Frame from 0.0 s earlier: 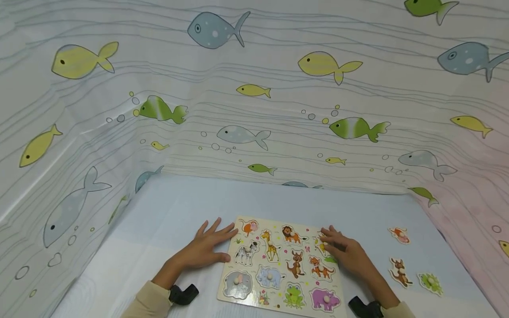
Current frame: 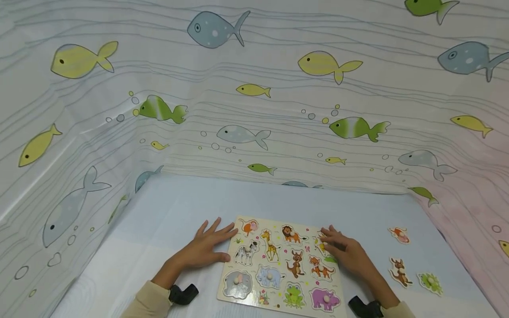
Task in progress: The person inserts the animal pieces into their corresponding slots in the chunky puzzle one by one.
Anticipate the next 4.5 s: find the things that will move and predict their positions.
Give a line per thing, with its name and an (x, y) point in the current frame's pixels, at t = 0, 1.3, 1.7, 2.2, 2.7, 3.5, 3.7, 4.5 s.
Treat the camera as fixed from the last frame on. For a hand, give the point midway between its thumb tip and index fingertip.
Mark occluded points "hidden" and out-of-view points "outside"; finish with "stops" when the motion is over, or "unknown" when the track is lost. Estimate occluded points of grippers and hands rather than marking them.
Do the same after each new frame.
right hand: (318, 244) (316, 243) (315, 242) (319, 235) (345, 234) (400, 256) (401, 258) (392, 266)

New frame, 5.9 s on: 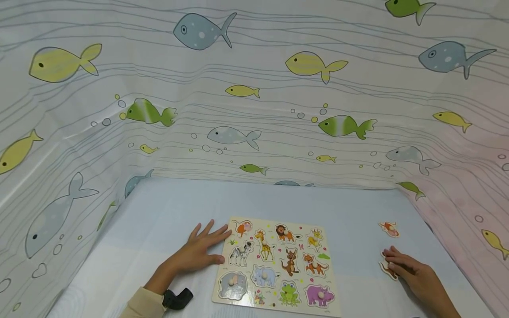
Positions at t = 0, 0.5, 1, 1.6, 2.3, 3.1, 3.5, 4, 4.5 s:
brown kangaroo puzzle piece: (390, 266) (388, 263) (377, 257) (355, 253) (325, 253) (299, 257) (291, 256) (291, 260) (290, 263)
right hand: (383, 262) (384, 259) (373, 251) (350, 249) (320, 251) (294, 255) (287, 255) (284, 259) (282, 262)

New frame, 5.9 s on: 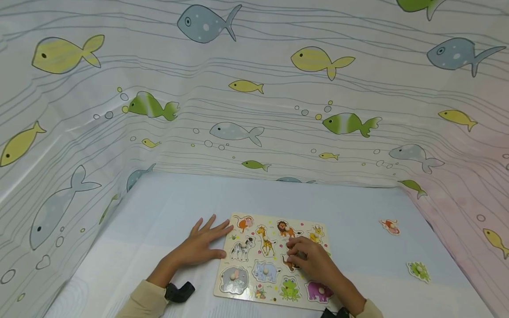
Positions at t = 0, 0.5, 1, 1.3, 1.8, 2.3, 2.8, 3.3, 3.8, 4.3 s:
right hand: (283, 261) (282, 253) (305, 237) (337, 237) (416, 245) (426, 261) (416, 261) (411, 267) stops

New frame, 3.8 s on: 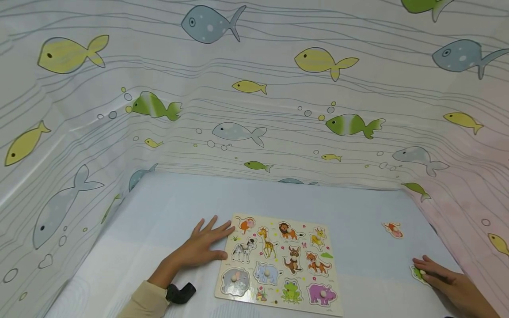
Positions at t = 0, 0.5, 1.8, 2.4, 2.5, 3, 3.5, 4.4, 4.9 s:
green frog puzzle piece: (421, 275) (420, 275) (373, 261) (330, 266) (325, 268) (308, 276) (295, 280) (289, 288) (289, 290)
right hand: (415, 270) (414, 271) (370, 260) (328, 267) (324, 269) (305, 275) (293, 282) (282, 281) (282, 289)

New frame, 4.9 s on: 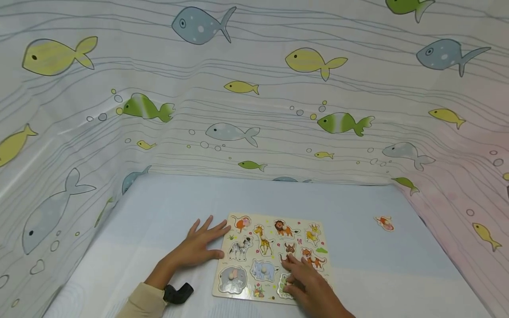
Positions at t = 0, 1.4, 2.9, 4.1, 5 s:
orange monkey puzzle piece: (384, 223) (384, 223) (384, 223) (350, 210) (282, 211)
right hand: (278, 284) (349, 234) (385, 223) (348, 208) (278, 212)

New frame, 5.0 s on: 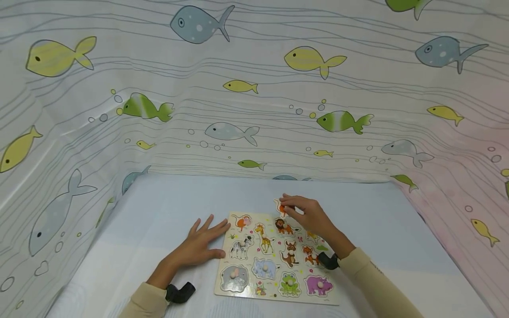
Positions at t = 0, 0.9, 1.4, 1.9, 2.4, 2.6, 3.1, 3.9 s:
orange monkey puzzle piece: (282, 208) (246, 214) (240, 217) (240, 219) stops
right hand: (278, 209) (242, 213) (236, 216) (235, 218) (235, 219) stops

